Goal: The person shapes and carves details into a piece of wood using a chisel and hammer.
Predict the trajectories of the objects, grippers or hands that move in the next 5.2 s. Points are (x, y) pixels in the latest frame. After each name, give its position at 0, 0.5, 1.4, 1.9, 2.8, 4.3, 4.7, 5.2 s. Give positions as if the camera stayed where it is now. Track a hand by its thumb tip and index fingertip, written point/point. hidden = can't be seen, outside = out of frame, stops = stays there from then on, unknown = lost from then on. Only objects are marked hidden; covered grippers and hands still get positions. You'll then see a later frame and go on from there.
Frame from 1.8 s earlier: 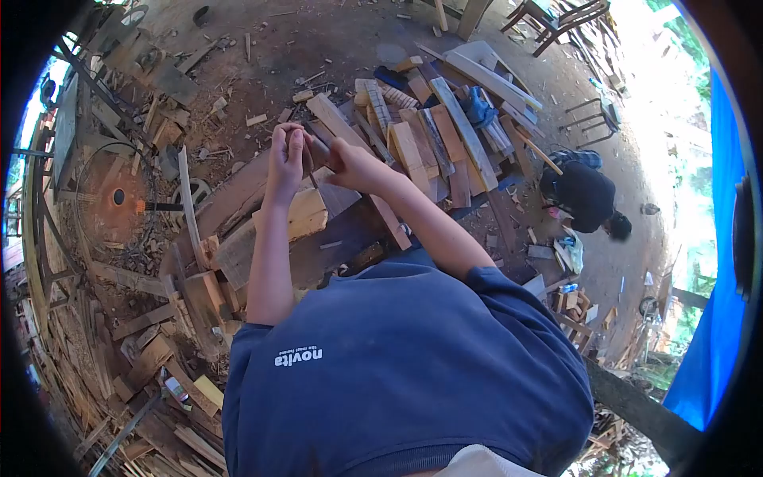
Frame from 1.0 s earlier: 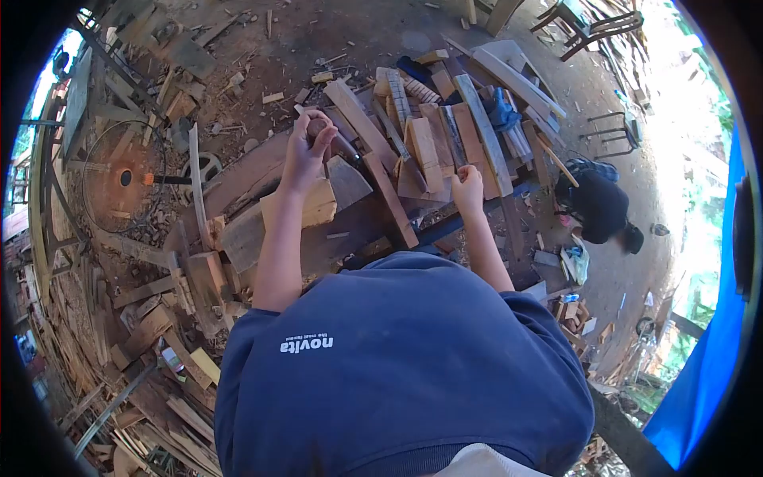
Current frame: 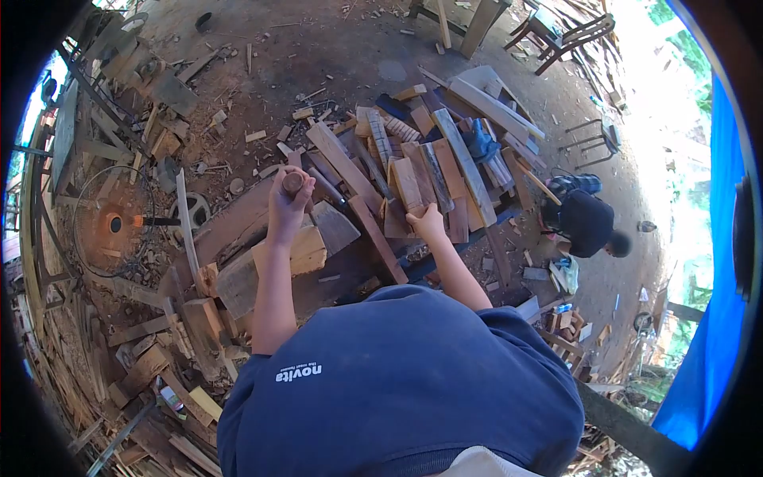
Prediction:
wooden-handled chisel: (293, 185) (291, 184) (295, 190) (291, 206) hidden (252, 252) (276, 242) (278, 225)
thick wooden block mallet: (408, 187) (405, 186) (337, 149) (271, 176) (271, 194) (363, 223) (367, 223) (370, 223)
left hand: (313, 179)/(305, 178) (310, 179)/(304, 179) (314, 186)/(305, 184) (314, 199)/(303, 182) (315, 200)/(309, 195) (233, 238)/(229, 240) (266, 223)/(263, 223) (292, 214)/(286, 214)
right hand: (407, 216)/(427, 209) (405, 219)/(428, 208) (360, 205)/(377, 171) (314, 233)/(330, 187) (314, 223)/(321, 191) (388, 249)/(399, 230) stops

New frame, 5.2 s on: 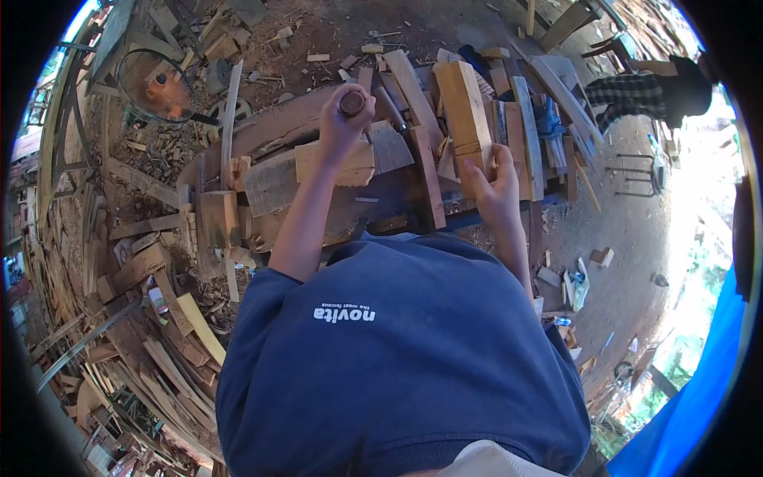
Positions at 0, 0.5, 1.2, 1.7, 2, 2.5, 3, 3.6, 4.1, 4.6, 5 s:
wooden-handled chisel: (353, 107) (366, 99) (365, 106) (364, 111) (364, 114) (341, 134) (323, 152) (333, 148) (326, 144) (309, 175) (323, 153)
thick wooden block mallet: (466, 119) (501, 32) (364, 85) (362, 94) (386, 30) (363, 113) (415, 157) (442, 174) (446, 181) (437, 187) (433, 187)
left hand: (372, 100)/(366, 98) (386, 96)/(379, 94) (394, 105)/(387, 103) (391, 119)/(390, 104) (385, 118)/(384, 100) (381, 123)/(375, 112) (289, 142)/(287, 144) (321, 149)/(314, 143) (299, 145)/(286, 135) (267, 187)/(267, 190) (266, 147)/(273, 155)
right hand: (468, 161)/(481, 151) (467, 70)/(515, 35) (385, 125)/(401, 98) (384, 137)/(402, 111) (386, 121)/(413, 87) (381, 164)/(400, 142) (416, 200)/(433, 188) (442, 204)/(456, 202) (445, 207)/(458, 206) (439, 213)/(453, 212) (435, 215)/(449, 214)

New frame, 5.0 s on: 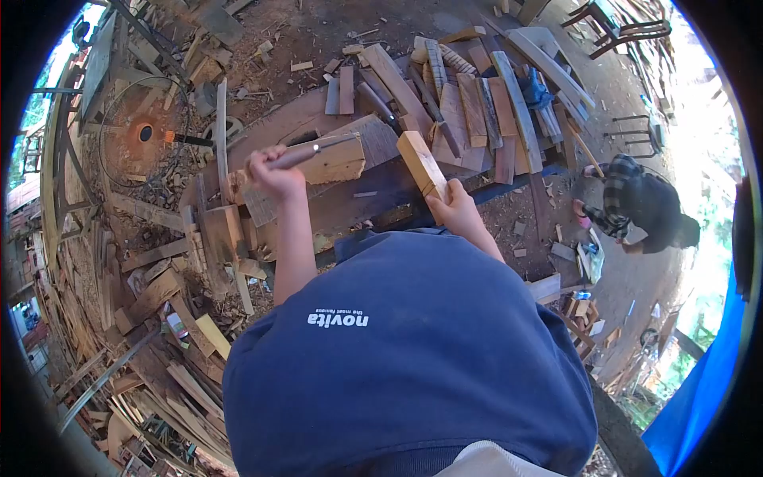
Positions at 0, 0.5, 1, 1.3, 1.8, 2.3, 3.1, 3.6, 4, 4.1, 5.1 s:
wooden-handled chisel: (310, 150) (342, 120) (332, 104) (349, 94) hidden hidden (336, 94) (315, 147) (305, 159) (305, 154) (337, 158)
thick wooden block mallet: (424, 169) (446, 171) (454, 162) (444, 140) (332, 81) (330, 75) (355, 19) (368, 77) (459, 137) (470, 156) (466, 139)
left hand: (254, 153)/(262, 160) (325, 96)/(327, 104) (338, 86)/(341, 95) (358, 79)/(356, 86) (358, 81)/(351, 80) (360, 84)/(356, 85) (361, 82)/(351, 79) (284, 139)/(286, 145) (265, 164)/(271, 171) (265, 153)/(271, 161) (281, 159)/(291, 163)
right hand: (430, 197)/(445, 194) (452, 196)/(465, 193) (459, 189)/(472, 189) (454, 169)/(464, 165) (367, 113)/(374, 85) (351, 93)/(370, 78) (338, 57)/(358, 21) (385, 115)/(405, 100) (460, 166)/(466, 168) (468, 182)/(475, 183) (450, 179)/(466, 162)

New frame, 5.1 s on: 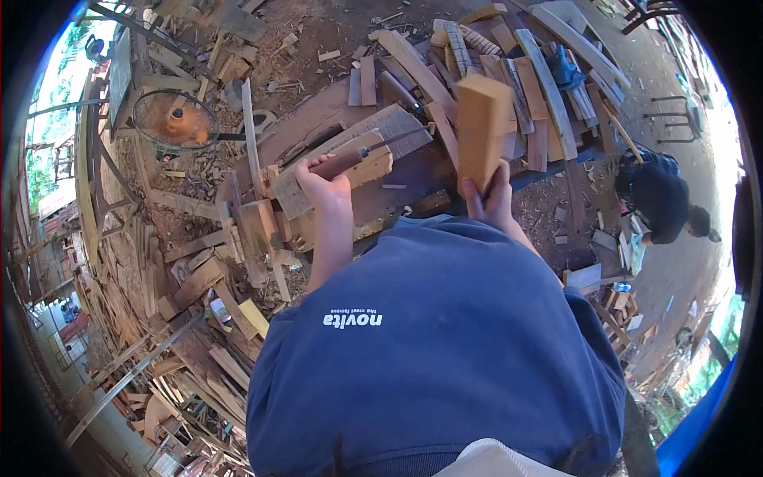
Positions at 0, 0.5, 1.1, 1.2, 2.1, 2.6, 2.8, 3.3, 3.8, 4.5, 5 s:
wooden-handled chisel: (355, 155) (326, 151) (343, 129) (345, 127) (334, 126) (335, 111) hidden hidden hidden (347, 112) (329, 150)
thick wooden block mallet: (482, 131) (478, 169) (485, 165) (484, 165) (487, 166) (371, 52) (320, 105) (310, 100) (273, 66) (304, 109) (453, 105)
left hand: (300, 160)/(309, 163) (281, 150)/(284, 157) (321, 113)/(319, 119) (324, 112)/(323, 118) (342, 107)/(340, 114) (346, 96)/(343, 104) (345, 94)/(338, 92) (352, 86)/(347, 93) (371, 92)/(361, 97) (364, 97)/(355, 103) (296, 146)/(298, 152)
right hand: (466, 175)/(483, 156) (483, 197)/(497, 200) (487, 191)/(501, 193) (488, 191)/(501, 193) (489, 191)/(503, 195) (402, 110)/(421, 75) (355, 130)/(366, 101) (344, 125)/(362, 102) (314, 96)/(331, 67) (338, 116)/(356, 89) (460, 144)/(471, 142)

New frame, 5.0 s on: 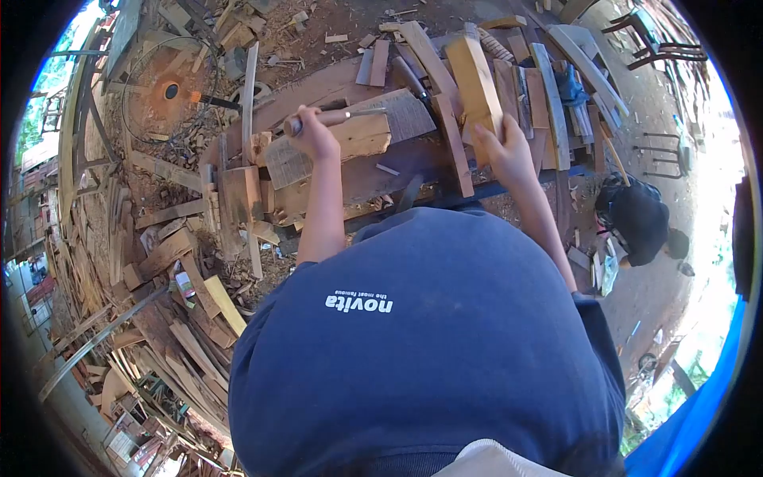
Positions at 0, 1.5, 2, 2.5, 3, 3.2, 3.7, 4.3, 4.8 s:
wooden-handled chisel: (337, 117) (367, 98) (384, 56) (372, 71) (375, 77) (377, 80) (351, 105) (312, 152) (324, 201)
thick wooden block mallet: (476, 91) (499, 140) (494, 133) (477, 91) (386, 66) (442, 26) (425, 50) (480, 114) (490, 125)
left hand: (305, 107)/(305, 113) (353, 78)/(350, 84) (395, 50)/(388, 56) (387, 68)/(380, 73) (401, 74)/(390, 72) (397, 77)/(387, 71) (368, 94)/(360, 99) (263, 158)/(273, 164) (334, 169)/(326, 176)
right hand: (478, 127)/(486, 129) (496, 169)/(504, 173) (492, 165)/(502, 171) (481, 129)/(493, 133) (409, 103)/(428, 85) (422, 59)/(443, 47) (414, 80)/(437, 67) (474, 153)/(477, 145) (482, 158)/(487, 161)

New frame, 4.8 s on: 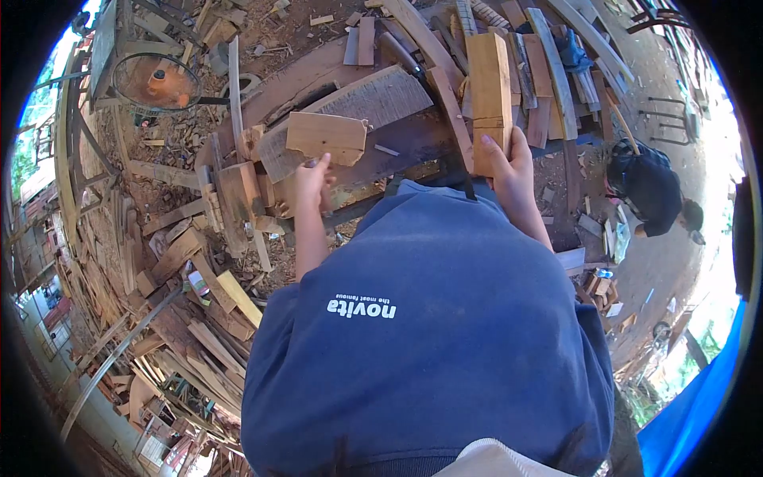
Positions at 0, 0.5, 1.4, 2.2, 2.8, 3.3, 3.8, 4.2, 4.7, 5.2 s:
wooden-handled chisel: (323, 191) (324, 190) (337, 189) hidden hidden hidden hidden (344, 223) (322, 213) (311, 218)
thick wooden block mallet: (490, 100) (476, 107) (384, 108) (394, 114) stops
flat pale wooden board: (327, 137) (320, 132) (299, 126) (322, 158) (328, 164) (338, 167) (309, 173) (274, 201) (272, 184) (247, 202)
left hand: (329, 157)/(322, 165) (309, 144)/(305, 147) (297, 166)/(288, 130) (308, 178)/(330, 129) (316, 179)/(324, 130) (322, 180)/(343, 133) (308, 188)/(312, 146) (299, 199)/(319, 166) (289, 187)/(294, 147) (290, 189)/(278, 162)
right hand: (484, 137)/(490, 139) (476, 143)/(491, 142) (392, 130)/(398, 115) (381, 211)/(373, 205) (382, 207)/(385, 189) (390, 215)/(391, 198) (374, 205)/(371, 190) (341, 237)/(329, 232) (344, 215)/(347, 190) (340, 201)/(330, 187)

